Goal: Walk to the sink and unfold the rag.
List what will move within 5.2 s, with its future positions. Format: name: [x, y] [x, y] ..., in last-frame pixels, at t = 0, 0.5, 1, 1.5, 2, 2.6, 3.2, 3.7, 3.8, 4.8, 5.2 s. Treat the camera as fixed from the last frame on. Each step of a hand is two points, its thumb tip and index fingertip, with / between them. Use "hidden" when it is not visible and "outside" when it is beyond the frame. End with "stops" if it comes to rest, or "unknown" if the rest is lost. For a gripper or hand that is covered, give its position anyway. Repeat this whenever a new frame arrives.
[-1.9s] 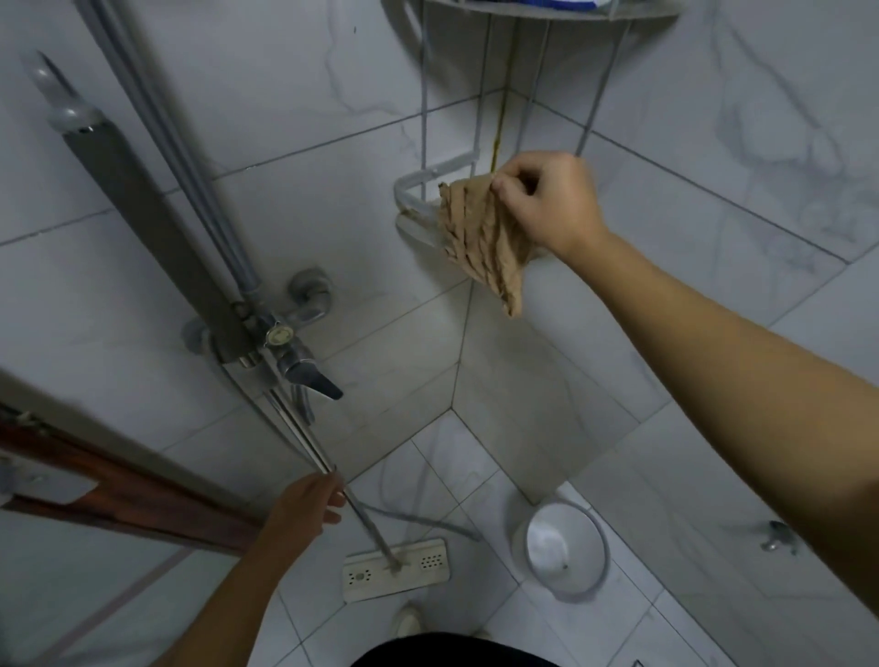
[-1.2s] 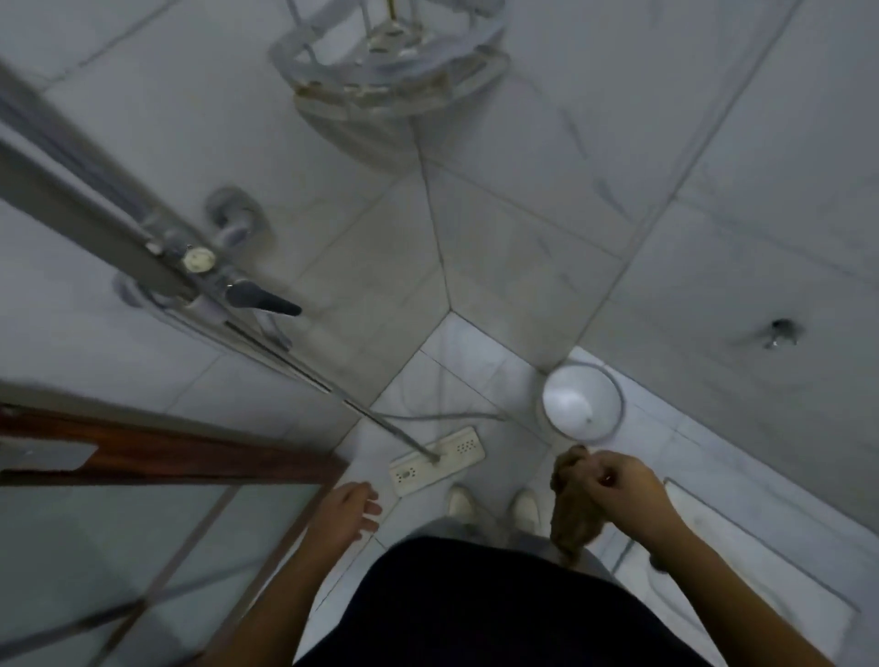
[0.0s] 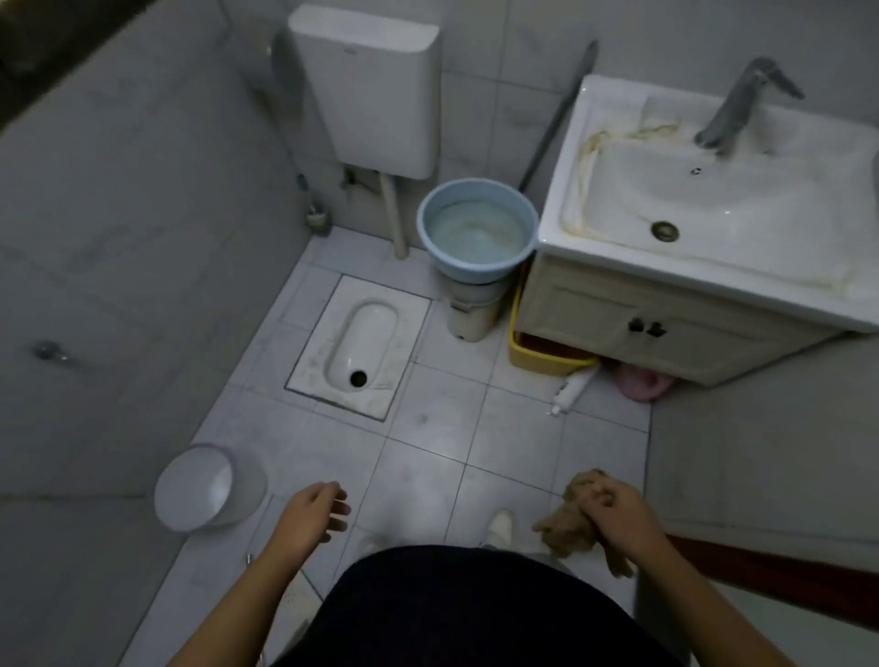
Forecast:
brown rag: [577, 518] [641, 394] [733, 404] [751, 201] [733, 162] [680, 241] [696, 218] [733, 174] [728, 180] [731, 158] [768, 112]
left hand: [334, 488]/[345, 506] [445, 389]/[446, 411] [582, 281]/[581, 299] [606, 239]/[611, 254] [643, 171]/[646, 185] [656, 221]/[645, 215] [675, 196]/[673, 198] [704, 142]/[705, 139] [695, 148]/[697, 149] [670, 123]/[675, 125] [692, 86]/[701, 76]
right hand: [581, 499]/[579, 504] [670, 408]/[677, 423] [753, 395]/[741, 406] [768, 176]/[769, 191] [739, 141]/[737, 149] [711, 236]/[704, 240] [712, 212]/[723, 206] [761, 192]/[761, 190] [769, 198]/[766, 197] [793, 165]/[795, 163] [842, 129]/[849, 122]

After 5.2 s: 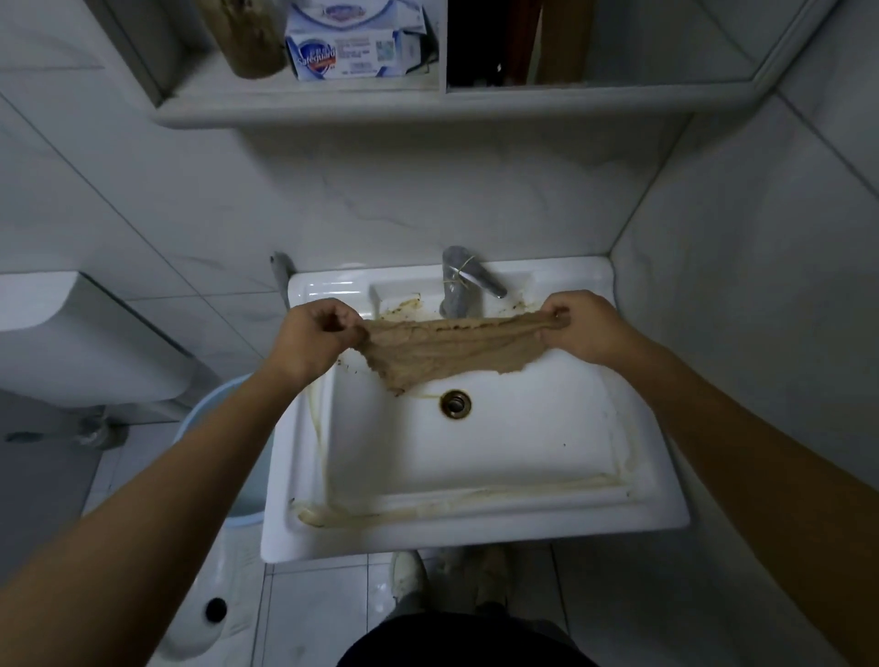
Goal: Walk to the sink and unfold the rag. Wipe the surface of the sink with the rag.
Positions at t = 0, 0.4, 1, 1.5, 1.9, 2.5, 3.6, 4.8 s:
brown rag: [453, 348] [460, 430] [463, 421] [456, 423] [473, 419] [443, 428] [462, 420] [350, 507]
left hand: [357, 337]/[357, 334] [380, 454]/[379, 449] [402, 415]/[396, 403] [410, 447]/[407, 442] [414, 439]/[409, 434] [380, 438]/[380, 433] [330, 453]/[330, 441] [293, 539]/[275, 493]
right hand: [539, 339]/[542, 335] [535, 458]/[541, 454] [513, 414]/[528, 405] [509, 420]/[523, 424] [526, 406]/[523, 401] [469, 429]/[485, 416] [461, 417]/[459, 413] [339, 541]/[340, 516]

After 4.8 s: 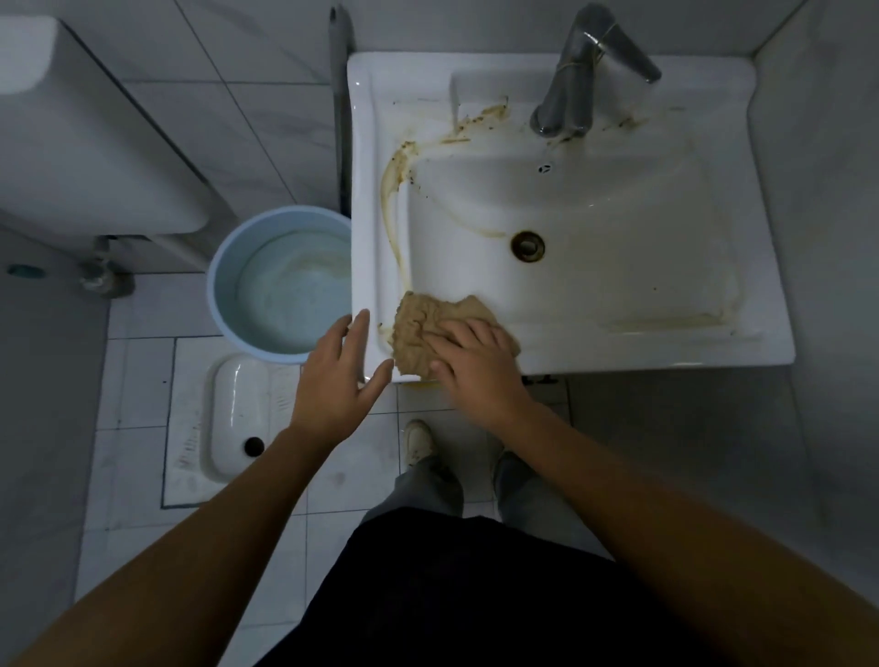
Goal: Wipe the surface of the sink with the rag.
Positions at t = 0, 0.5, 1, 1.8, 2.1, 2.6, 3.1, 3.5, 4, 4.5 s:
brown rag: [446, 331] [464, 334] [425, 327] [404, 254] [397, 308] [399, 324] [500, 331] [459, 335] [690, 325] [656, 326]
left hand: [389, 359]/[362, 314] [383, 366]/[363, 328] [386, 352]/[365, 310] [412, 316]/[377, 274] [410, 350]/[365, 300] [394, 374]/[354, 342] [404, 373]/[366, 340] [407, 374]/[369, 338] [517, 364]/[499, 340] [524, 362]/[502, 338]
right hand: [439, 363]/[432, 342] [463, 365]/[457, 342] [445, 358]/[435, 342] [418, 294]/[401, 260] [422, 340]/[391, 327] [427, 356]/[394, 343] [512, 347]/[488, 336] [469, 352]/[450, 342] [676, 336]/[659, 330] [650, 341]/[633, 328]

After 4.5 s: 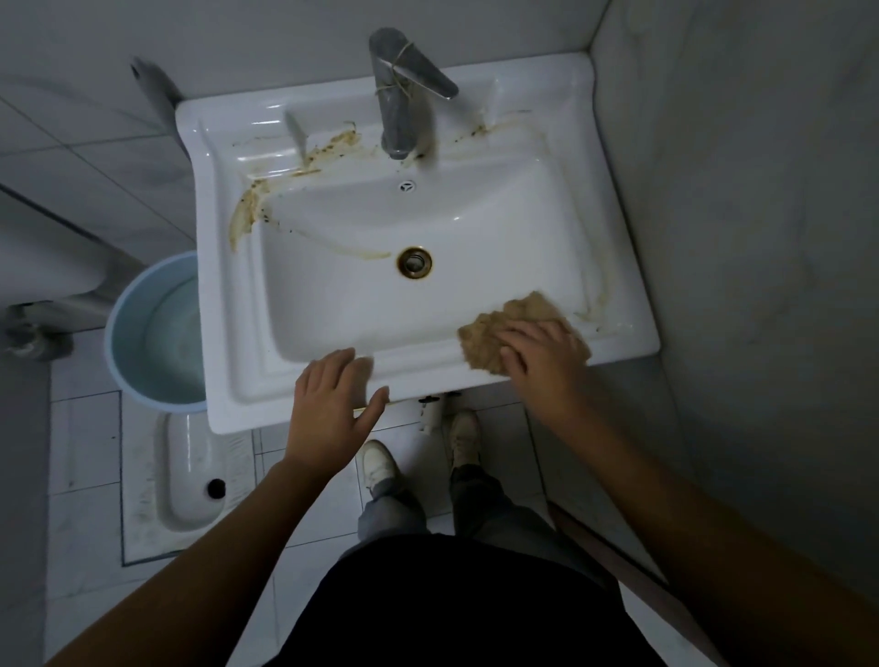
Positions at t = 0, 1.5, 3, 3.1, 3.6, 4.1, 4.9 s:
brown rag: [516, 334] [579, 222] [472, 136] [473, 137] [477, 129] [452, 146] [460, 142]
left hand: [382, 391]/[365, 367] [422, 365]/[401, 356] stops
right hand: [510, 351]/[499, 338] [576, 265]/[567, 226] [471, 177]/[463, 127] [481, 175]/[469, 132] [461, 173]/[463, 126] [453, 186]/[451, 140] [457, 162]/[456, 131]

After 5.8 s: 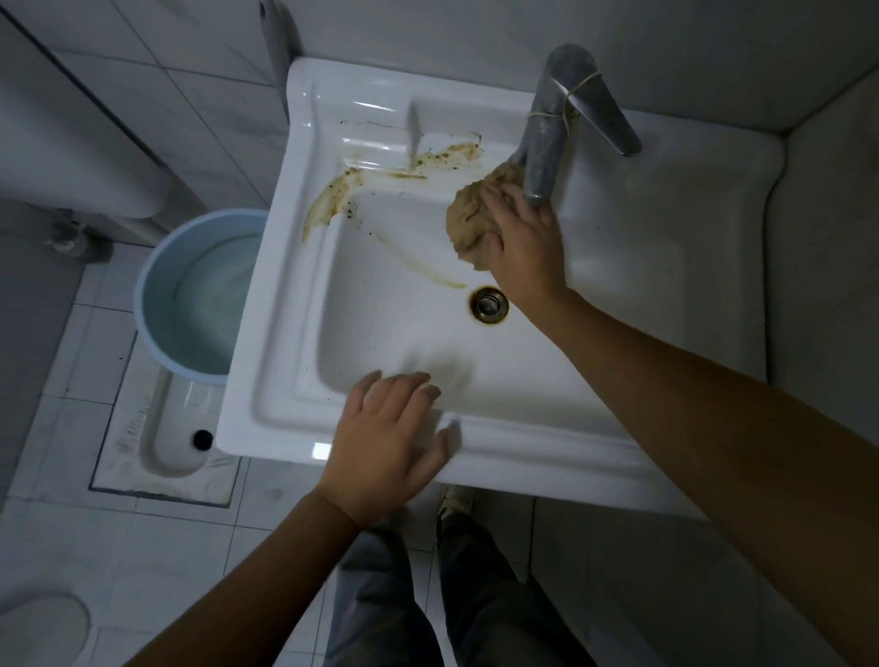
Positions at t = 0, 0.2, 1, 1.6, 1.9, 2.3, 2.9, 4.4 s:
brown rag: [489, 215] [477, 193] [445, 197] [424, 183] [393, 170] [354, 172] [323, 194] [360, 175]
left hand: [448, 425]/[434, 396] [322, 378]/[307, 335] [311, 392]/[307, 366] stops
right hand: [493, 239]/[492, 192] [463, 228]/[476, 170] [448, 226]/[440, 177] [425, 209]/[418, 169] [398, 191]/[377, 154] [345, 200]/[326, 160] [312, 219]/[295, 187] [372, 199]/[353, 168]

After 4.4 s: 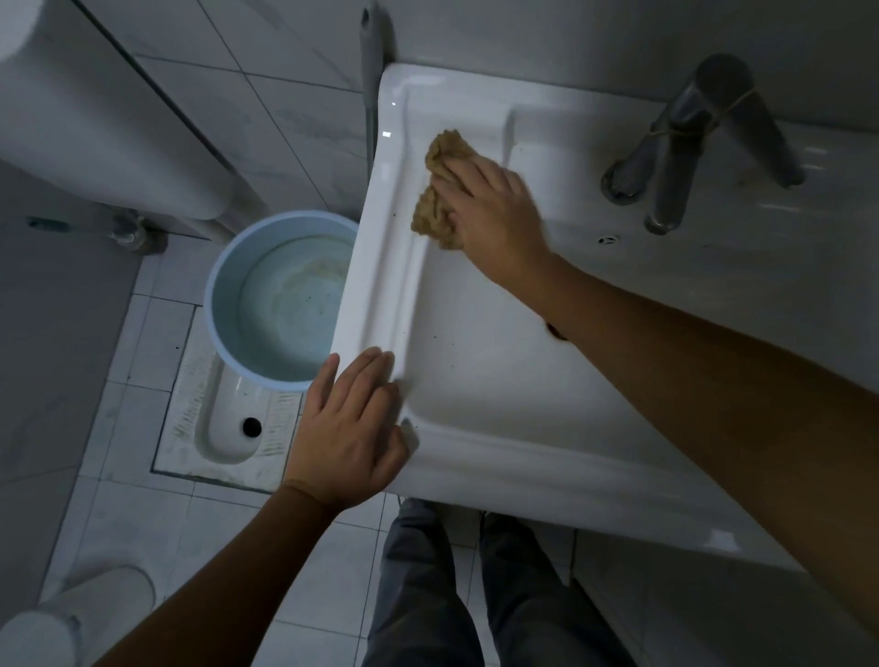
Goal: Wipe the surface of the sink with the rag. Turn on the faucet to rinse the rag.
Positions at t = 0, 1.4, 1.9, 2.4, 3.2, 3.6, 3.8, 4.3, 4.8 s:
brown rag: [450, 190] [414, 262] [514, 390] [608, 438] [630, 411] [673, 338] [683, 317] [662, 333] [678, 329]
left hand: [400, 424]/[393, 396] [400, 424]/[391, 399] [399, 424]/[387, 399] [433, 447]/[412, 412] [468, 420]/[452, 412] [615, 211]/[602, 178] [745, 183]/[733, 120] [773, 171]/[739, 118] [773, 156]/[741, 109]
right hand: [462, 215]/[443, 182] [434, 296]/[396, 271] [516, 387]/[513, 346] [629, 443]/[638, 411] [662, 405]/[675, 386] [713, 320]/[721, 312] [717, 294]/[732, 284] [691, 314]/[692, 305] [707, 310]/[715, 297]

